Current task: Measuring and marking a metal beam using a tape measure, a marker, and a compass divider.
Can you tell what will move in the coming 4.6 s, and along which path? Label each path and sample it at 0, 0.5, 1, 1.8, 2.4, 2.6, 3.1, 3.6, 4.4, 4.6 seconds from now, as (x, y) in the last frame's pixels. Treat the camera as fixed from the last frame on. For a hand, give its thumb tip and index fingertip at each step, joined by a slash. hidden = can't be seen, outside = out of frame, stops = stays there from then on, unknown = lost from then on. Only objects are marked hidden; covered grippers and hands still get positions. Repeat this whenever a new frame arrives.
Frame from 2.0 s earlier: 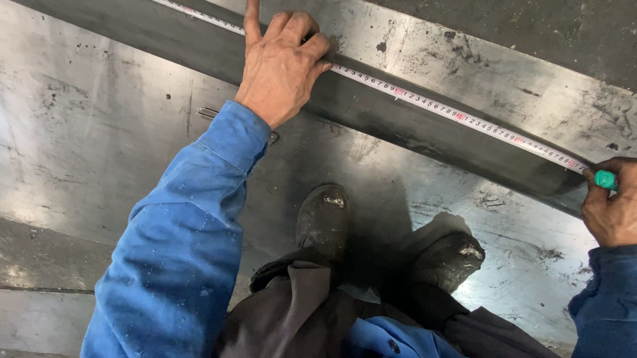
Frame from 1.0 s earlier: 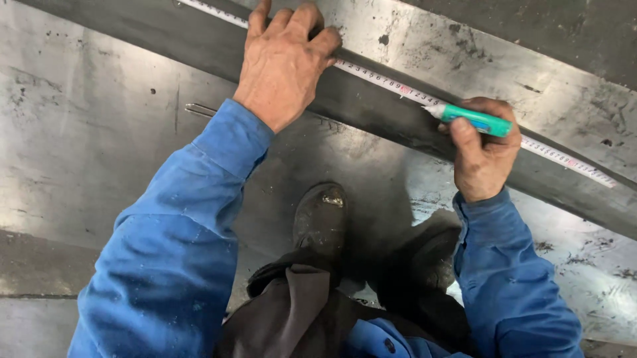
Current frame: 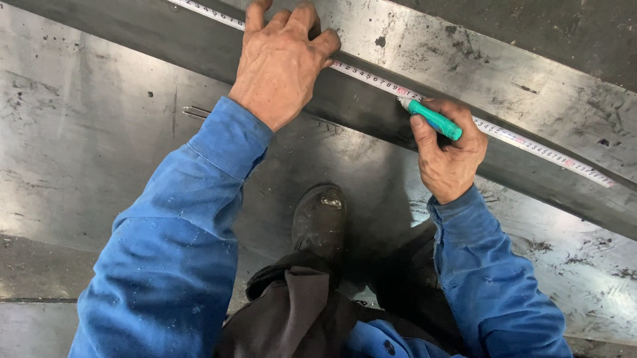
green paint marker: (431, 117) (430, 118) (430, 118) (473, 106) stops
left hand: (325, 53)/(328, 41) (325, 50)/(328, 36) (327, 49)/(328, 35) (325, 47)/(327, 36) (298, 43)/(292, 28) (255, 25)/(251, 5) (210, 13)/outside outside outside outside
right hand: (414, 119)/(429, 106) (414, 118)/(427, 109) (413, 118)/(427, 109) (445, 111)/(459, 101) (455, 112)/(463, 100) (456, 110)/(464, 98) (456, 109)/(466, 98) (452, 112)/(463, 100) (452, 114)/(464, 105) (452, 115)/(464, 105)

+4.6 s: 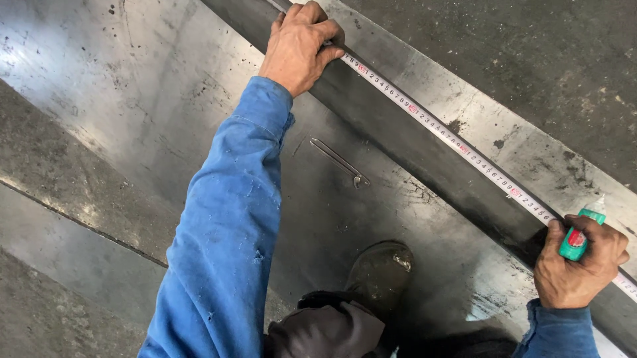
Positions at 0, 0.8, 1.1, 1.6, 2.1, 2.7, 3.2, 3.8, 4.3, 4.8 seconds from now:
white measuring tape strip: (464, 149) (463, 150) (464, 148) (462, 147) (450, 146) (431, 144) (434, 139) (434, 136) (456, 137) (486, 119)
green paint marker: (582, 231) (582, 230) (582, 230) (583, 224) (374, 87) (365, 87) (364, 86) (362, 85) (469, 83) (530, 99)
left hand: (341, 52)/(338, 40) (340, 52)/(337, 42) (340, 51)/(338, 39) (339, 51)/(337, 38) (337, 53)/(335, 38) (335, 52)/(334, 38) (336, 50)/(334, 35) (335, 49)/(333, 35) (337, 50)/(334, 36) (351, 46)/(346, 27)
right hand: (554, 227)/(572, 222) (556, 227)/(571, 222) (555, 225)/(571, 221) (560, 215)/(580, 204) (362, 91)/(368, 76) (353, 89)/(358, 75) (352, 88)/(357, 74) (351, 87)/(354, 74) (448, 96)/(449, 64) (508, 124)/(511, 94)

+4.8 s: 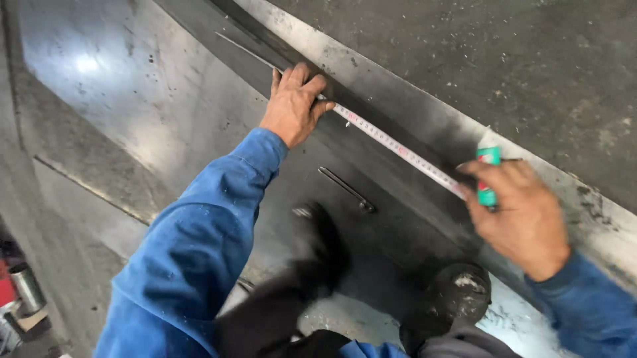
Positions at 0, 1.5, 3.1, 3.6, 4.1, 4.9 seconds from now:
white measuring tape strip: (450, 184) (433, 204) (412, 188) (316, 142) (452, 191) (310, 139)
green paint marker: (488, 171) (456, 184) (455, 196) hidden hidden (209, 28)
left hand: (330, 108)/(324, 91) (232, 46)/(233, 32) (236, 45)/(231, 30) (252, 97)/(237, 52) (252, 105)/(241, 58) (241, 88)/(237, 60)
right hand: (468, 193)/(468, 167) (447, 191)/(446, 178) (442, 199)/(440, 185) unknown

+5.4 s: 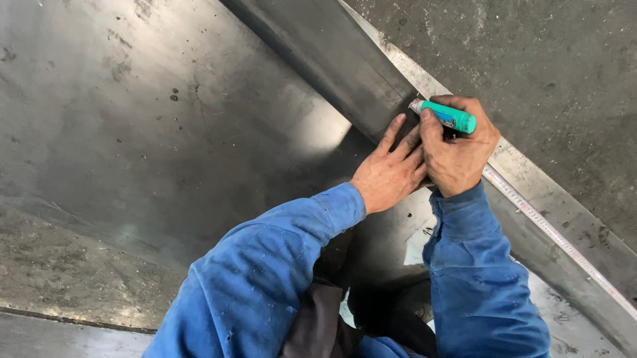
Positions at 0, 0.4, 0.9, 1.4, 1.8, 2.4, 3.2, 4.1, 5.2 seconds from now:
white measuring tape strip: (564, 244) (570, 247) (571, 249) (570, 251) (573, 255) (525, 289) (583, 298) stops
green paint marker: (445, 115) (441, 115) (441, 115) (440, 115) (463, 118) (469, 213) (494, 308) (478, 289) (401, 265)
steel compass divider: (429, 232) (429, 232) (429, 232) (429, 232) (429, 232) (429, 232) (429, 232) (429, 232) (414, 233)
left hand: (426, 167)/(439, 146) (425, 168)/(437, 147) (426, 170)/(436, 147) (425, 169)/(435, 149) (428, 165)/(443, 143) (401, 221)/(412, 198) (417, 199)/(434, 167) (425, 161)/(425, 116) (431, 231)/(416, 222)
right hand: (426, 114)/(436, 104) (424, 114)/(433, 105) (423, 114)/(431, 104) (421, 114)/(430, 104) (440, 111)/(454, 101) (459, 216)/(477, 213) (494, 312)/(494, 293) (474, 292)/(474, 277) (457, 256)/(466, 256)

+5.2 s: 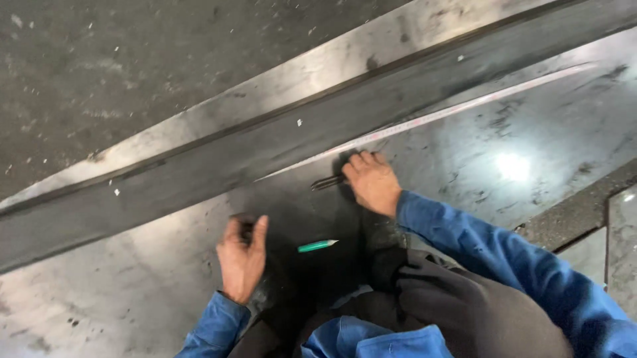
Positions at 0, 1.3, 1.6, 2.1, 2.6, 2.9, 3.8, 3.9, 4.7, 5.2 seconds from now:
steel compass divider: (340, 180) (360, 137) (360, 136) (360, 137) (352, 124) (347, 120) (363, 124) (365, 125) (351, 137) (361, 123)
left hand: (264, 218)/(256, 221) (303, 130)/(321, 133) (304, 131)/(321, 134) (302, 130)/(321, 133) (308, 135)/(324, 128) (310, 137)/(326, 134) (293, 125)/(307, 140) (296, 124)/(310, 140) (281, 138)/(303, 149) (283, 135)/(304, 144)
right hand: (347, 181)/(351, 173) (337, 138)/(327, 128) (337, 137)/(329, 129) (334, 137)/(326, 127) (326, 117)/(322, 121) (309, 124)/(305, 126) (312, 128)/(315, 131) (302, 139)/(324, 130) (290, 157)/(289, 147) (286, 119)/(285, 120)

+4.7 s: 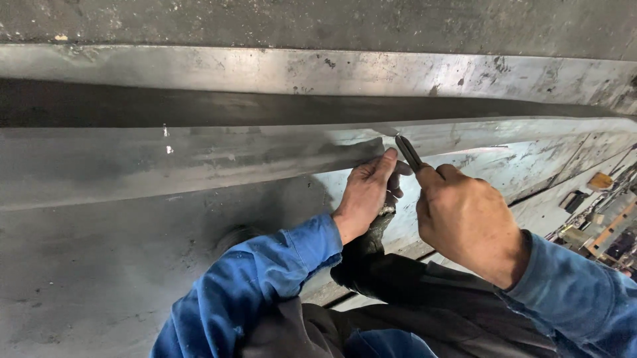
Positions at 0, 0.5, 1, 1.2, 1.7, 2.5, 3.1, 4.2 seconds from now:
green paint marker: hidden hidden hidden hidden (327, 242) (504, 186) (498, 185) (498, 184)
steel compass divider: (418, 164) (440, 157) (436, 173) (391, 203) (295, 203) stops
left hand: (391, 153)/(407, 174) (396, 152)/(413, 170) (390, 151)/(409, 172) (400, 196)/(403, 202) (305, 183)/(310, 211) (307, 178)/(301, 197) (306, 175)/(302, 193) (309, 176)/(303, 200)
right hand: (431, 196)/(431, 184) (455, 163)/(444, 158) (460, 178)/(440, 169) (388, 229)/(384, 216) (314, 242)/(320, 233) (436, 154)/(452, 147) (432, 154)/(447, 147) (431, 152)/(445, 149)

